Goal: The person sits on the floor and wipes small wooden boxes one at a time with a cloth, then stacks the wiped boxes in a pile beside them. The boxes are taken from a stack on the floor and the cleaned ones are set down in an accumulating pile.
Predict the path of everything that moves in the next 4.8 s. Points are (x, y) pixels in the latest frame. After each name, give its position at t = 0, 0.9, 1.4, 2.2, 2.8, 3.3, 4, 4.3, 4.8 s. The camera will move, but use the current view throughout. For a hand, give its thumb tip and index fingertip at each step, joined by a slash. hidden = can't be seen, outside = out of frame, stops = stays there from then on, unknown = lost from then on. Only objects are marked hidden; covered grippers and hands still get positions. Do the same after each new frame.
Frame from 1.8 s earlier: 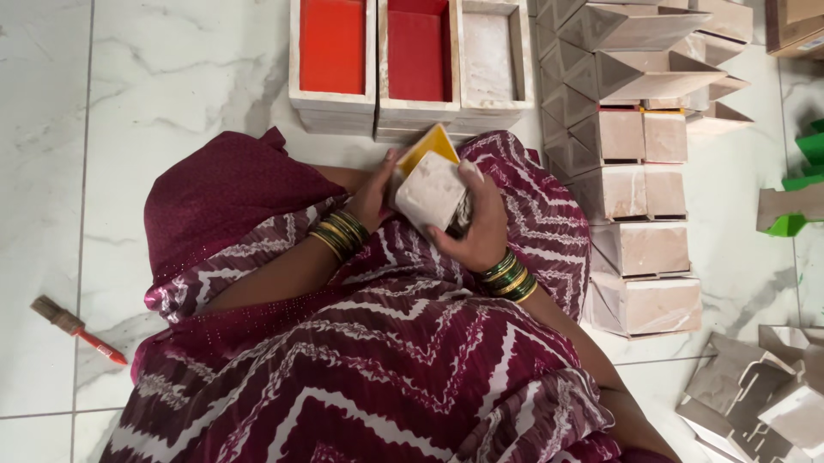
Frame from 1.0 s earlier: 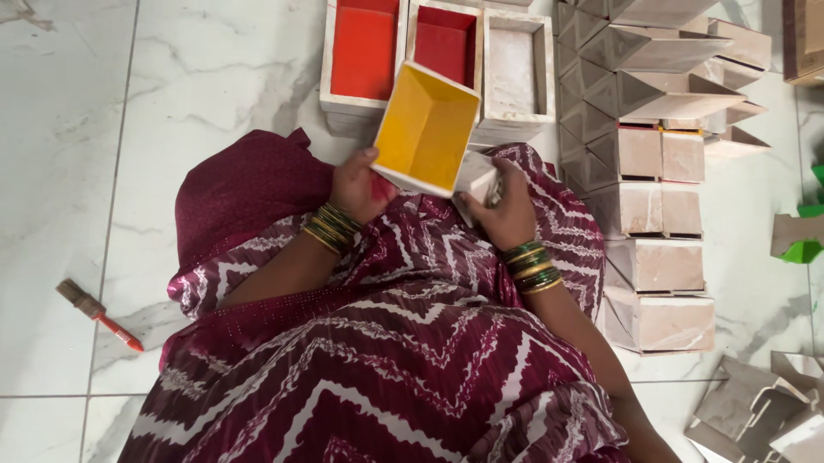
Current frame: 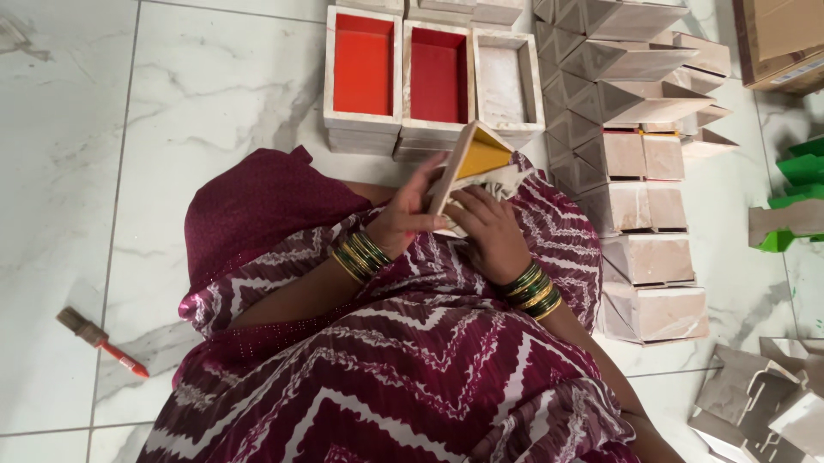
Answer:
triangular wooden box with yellow interior: (471, 165) (475, 183) (480, 182) (454, 173) (454, 194) (482, 208) (682, 159) (674, 154) (675, 151)
crumpled off-white cloth: (492, 186) (514, 213) (468, 232) (504, 210) (472, 241) (443, 269) stops
left hand: (441, 227)/(446, 157) (442, 220)/(451, 159) (450, 236)/(456, 164) (420, 204)/(435, 184) (422, 202)/(452, 202) (444, 221)/(469, 233) (461, 203)/(492, 231) (460, 199)/(487, 225) (467, 191)/(492, 219)
right hand: (464, 234)/(452, 199) (525, 215)/(539, 184) (469, 249)/(458, 229) (514, 235)/(524, 216) (488, 257)/(483, 240) (515, 259)/(521, 224) (687, 179)/(696, 167) (684, 166)/(695, 153) (686, 168)/(694, 156)

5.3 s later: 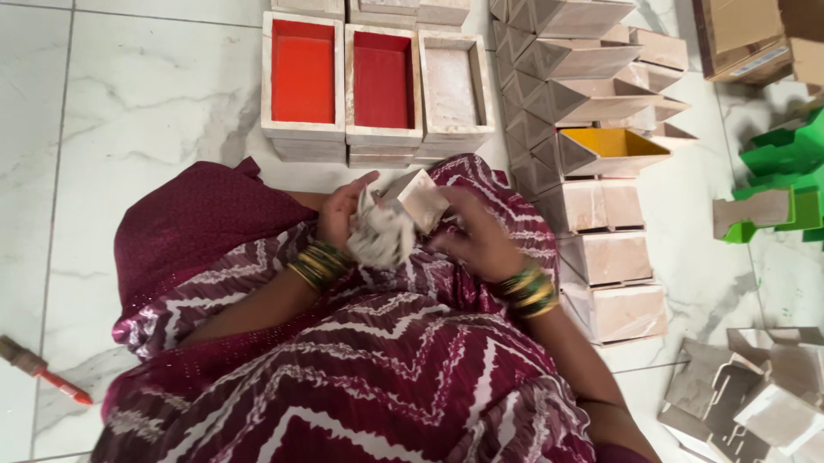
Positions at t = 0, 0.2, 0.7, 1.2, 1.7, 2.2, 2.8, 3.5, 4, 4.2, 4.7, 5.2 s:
small triangular wooden box with white smudges: (420, 199) (420, 199) (393, 203) (369, 230) (368, 233) (386, 225) (378, 221) (382, 220) (391, 222) (389, 219) (374, 210) (383, 216)
crumpled off-white cloth: (380, 233) (392, 230) (410, 184) (380, 209) (386, 214) (383, 262) (402, 231) (396, 259) (430, 209) (407, 240) (401, 222) (409, 224)
left hand: (357, 181)/(386, 173) (365, 194)/(383, 180) (377, 202)/(386, 194) (350, 184)/(386, 194) (341, 189)/(374, 189) (361, 198)/(383, 203) (358, 201)/(389, 203) (358, 201)/(385, 197) (371, 206)/(390, 201) (368, 205)/(389, 200) (346, 196)/(383, 200) (357, 199)/(383, 203)
right hand: (437, 247)/(443, 196) (390, 247)/(383, 212) (393, 231)/(397, 173) (376, 263)/(379, 216) (403, 244)/(391, 218) (419, 213)/(404, 217) (398, 249)/(395, 226) (395, 248)/(391, 226) (402, 245)/(407, 225) (404, 240)/(409, 224) (390, 241)/(388, 209) (395, 245)/(398, 215)

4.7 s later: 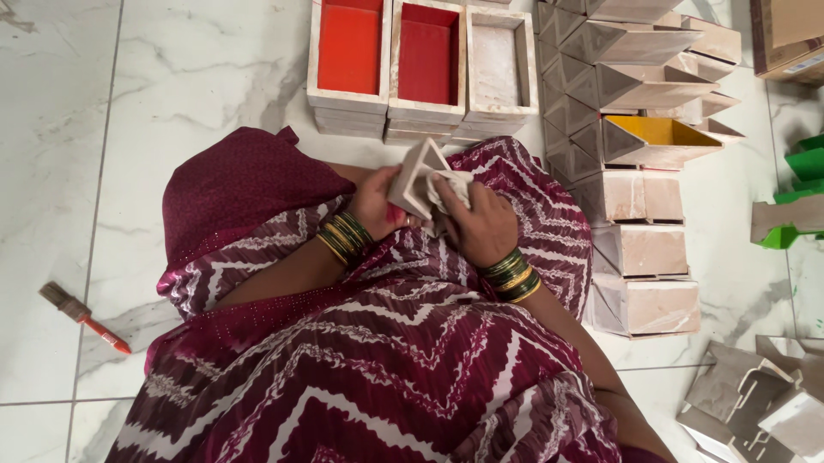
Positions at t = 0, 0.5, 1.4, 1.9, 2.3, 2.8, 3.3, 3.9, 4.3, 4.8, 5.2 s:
small triangular wooden box with white smudges: (420, 179) (428, 186) (406, 172) (428, 176) (456, 190) (550, 173) (691, 117) (677, 117) (670, 121) (670, 119) (675, 116)
crumpled off-white cloth: (449, 190) (452, 196) (447, 177) (428, 172) (416, 168) (419, 183) (420, 188) (426, 194) (430, 200) stops
left hand: (396, 162)/(429, 169) (405, 166)/(428, 173) (371, 143)/(429, 156) (409, 161)/(418, 162) (438, 195)/(427, 171) (403, 167)/(418, 168) (408, 165)/(425, 175) (411, 174)/(428, 184) (416, 182)/(431, 192) stops
right hand: (437, 208)/(439, 175) (438, 216)/(443, 186) (436, 211)/(461, 152) (427, 224)/(447, 167) (442, 217)/(467, 177) (568, 176)/(574, 178) (674, 118)/(715, 137) (649, 112)/(687, 127) (643, 129)/(682, 135) (650, 126)/(685, 136) (654, 126)/(692, 134)

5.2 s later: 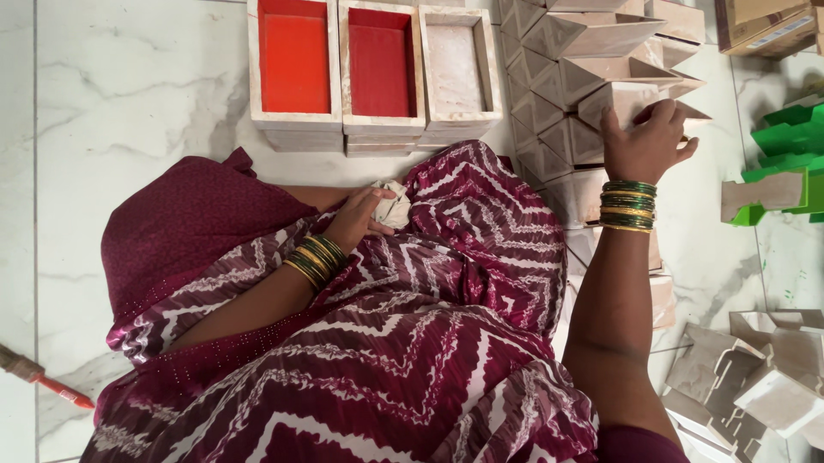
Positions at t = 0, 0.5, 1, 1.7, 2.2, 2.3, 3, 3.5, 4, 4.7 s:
crumpled off-white cloth: (390, 206) (390, 205) (391, 205) (388, 205) (388, 204) (389, 204) (407, 197) (423, 209) (431, 227) (648, 136)
left hand: (376, 188)/(393, 196) (376, 188)/(392, 196) (377, 188)/(395, 196) (375, 189)/(391, 196) (376, 187)/(392, 196) (376, 187)/(392, 195) (383, 190)/(399, 182) (396, 209)/(413, 179) (378, 202)/(394, 190) (356, 194)/(373, 199)
right hand: (605, 113)/(641, 119) (602, 113)/(634, 121) (598, 117)/(638, 109) (589, 150)/(662, 110) (593, 153)/(668, 108) (594, 153)/(667, 108) (425, 226)/(443, 164) (422, 237)/(426, 173) (423, 246)/(416, 212) (641, 131)/(658, 85)

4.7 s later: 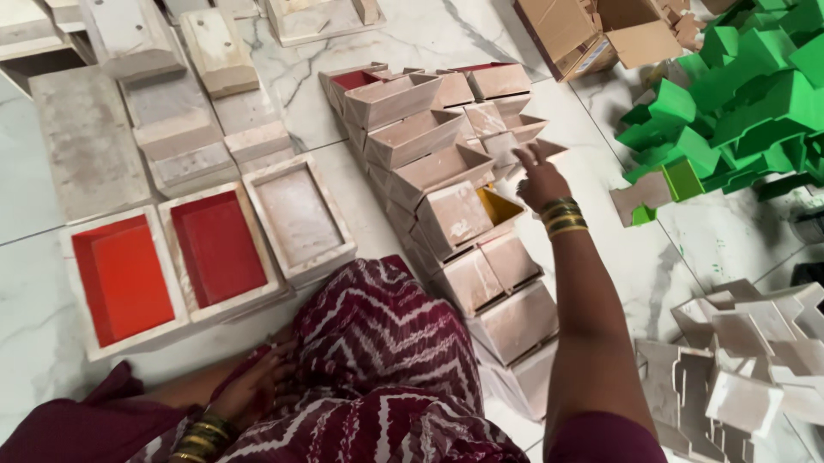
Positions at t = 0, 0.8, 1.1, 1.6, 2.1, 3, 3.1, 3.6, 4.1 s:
crumpled off-white cloth: (527, 193) hidden hidden (531, 226) (574, 293) (545, 434) (551, 434) (559, 377) (587, 362)
long plain triangular wooden box: (530, 154) (531, 153) (537, 157) (566, 209) (585, 298) (552, 440) (551, 434) (547, 412) (550, 387)
small plain triangular wooden box: (500, 149) (496, 140) (498, 143) (515, 186) (566, 262) (567, 413) (567, 412) (567, 410) (576, 402)
left hand: (276, 355)/(300, 345) (280, 356)/(305, 349) (279, 356)/(303, 349) (280, 353)/(304, 344) (280, 349)/(300, 339) (294, 338)/(309, 326) (293, 337)/(308, 325) (147, 389)/(144, 358) outside
right hand: (519, 190)/(514, 149) (501, 186)/(474, 143) (507, 184)/(475, 141) (521, 225)/(517, 174) (554, 286)/(587, 265) (536, 409)/(593, 422) (535, 411)/(566, 427) (533, 388)/(573, 363) (564, 367)/(583, 348)

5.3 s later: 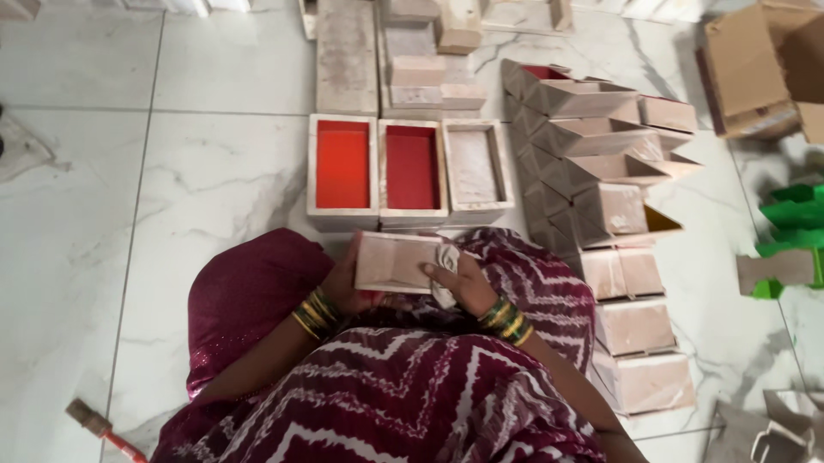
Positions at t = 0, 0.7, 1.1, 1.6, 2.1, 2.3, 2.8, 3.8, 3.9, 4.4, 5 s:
crumpled off-white cloth: (445, 274) (412, 254) (410, 269) (457, 235) (420, 262) (443, 259) (416, 266) (366, 311) stops
small plain triangular wooden box: (397, 262) (406, 244) (407, 253) (402, 250) (398, 253) (390, 247) (377, 224) (561, 274) (600, 284) (657, 295) (647, 293)
left hand: (359, 253)/(400, 237) (382, 239)/(398, 230) (401, 265)/(399, 233) (390, 254)/(389, 231) (389, 257)/(394, 232) (369, 244)/(395, 236) (361, 229)/(387, 229) (385, 264)/(408, 283) (386, 267)/(406, 283) (388, 267)/(405, 277) (392, 270)/(409, 276)
right hand: (429, 267)/(433, 255) (411, 269)/(406, 247) (412, 278)/(406, 264) (469, 239)/(475, 227) (424, 280)/(418, 259) (454, 254)/(448, 240) (424, 271)/(421, 250) (576, 271)/(600, 222) (623, 271)/(635, 245) (650, 304)/(678, 263) (621, 317)/(647, 267)

